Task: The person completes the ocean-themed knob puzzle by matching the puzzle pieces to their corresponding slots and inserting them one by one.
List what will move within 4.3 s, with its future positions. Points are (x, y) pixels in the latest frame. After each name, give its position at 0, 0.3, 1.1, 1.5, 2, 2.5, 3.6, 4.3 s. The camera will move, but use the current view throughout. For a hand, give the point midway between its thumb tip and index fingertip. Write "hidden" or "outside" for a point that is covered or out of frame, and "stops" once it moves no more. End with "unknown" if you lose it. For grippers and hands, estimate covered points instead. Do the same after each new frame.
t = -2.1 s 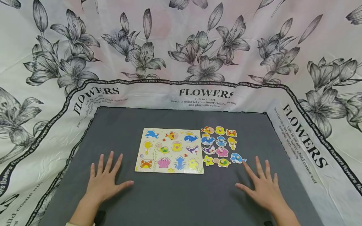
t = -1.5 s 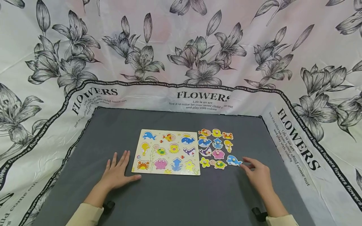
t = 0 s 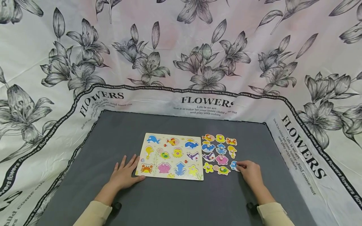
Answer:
light blue dolphin puzzle piece: (234, 166) (235, 163) (224, 153) (221, 150) (216, 147) (210, 144) (199, 137) (191, 133)
right hand: (239, 164) (239, 161) (230, 154) (226, 151) (221, 147) (215, 144) (204, 137) (195, 132)

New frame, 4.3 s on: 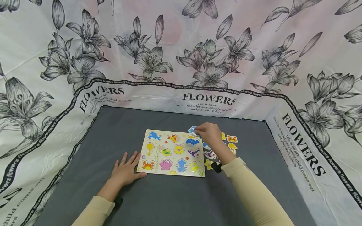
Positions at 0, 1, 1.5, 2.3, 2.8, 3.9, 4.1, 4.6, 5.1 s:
light blue dolphin puzzle piece: (193, 131) (176, 127) (170, 127) (162, 126) (159, 127) (153, 132) (153, 134) (150, 136) (150, 137)
right hand: (197, 129) (181, 127) (174, 126) (166, 126) (164, 126) (157, 131) (156, 132) (155, 134) (154, 135)

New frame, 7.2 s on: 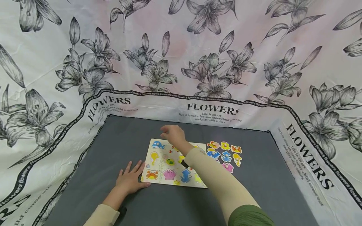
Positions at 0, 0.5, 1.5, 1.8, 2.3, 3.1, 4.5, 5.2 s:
right hand: (164, 132) (170, 130) (183, 123) (189, 122) (198, 123) (209, 126) (216, 141) (216, 142)

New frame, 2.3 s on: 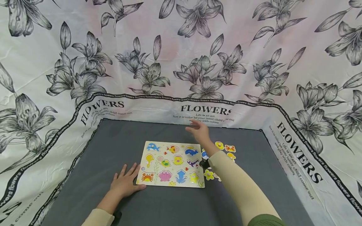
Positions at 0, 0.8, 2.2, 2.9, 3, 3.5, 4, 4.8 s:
orange and yellow fish puzzle piece: (207, 144) (207, 144) (206, 144) (206, 144) (206, 143) (201, 139) (193, 138) (181, 139)
right hand: (191, 124) (202, 127) (210, 141) (210, 142) (210, 142) (204, 138) (197, 136) (185, 138)

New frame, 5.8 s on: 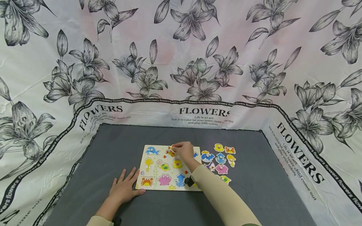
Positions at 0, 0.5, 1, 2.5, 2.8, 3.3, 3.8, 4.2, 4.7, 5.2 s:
right hand: (176, 146) (174, 149) (174, 150) (175, 142) (177, 140) (182, 138) (191, 136) (198, 139) (208, 143) (210, 149)

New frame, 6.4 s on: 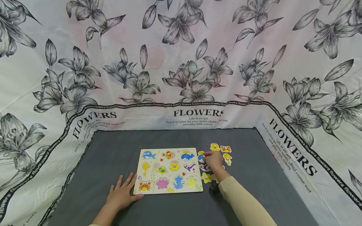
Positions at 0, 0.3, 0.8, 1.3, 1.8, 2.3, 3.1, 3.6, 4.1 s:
dark blue whale puzzle piece: (203, 158) (202, 156) (201, 153) (193, 150) (188, 153) (186, 156) stops
right hand: (206, 155) (206, 154) (204, 150) (196, 148) (191, 150) (189, 153) (189, 154) (189, 150) (198, 146)

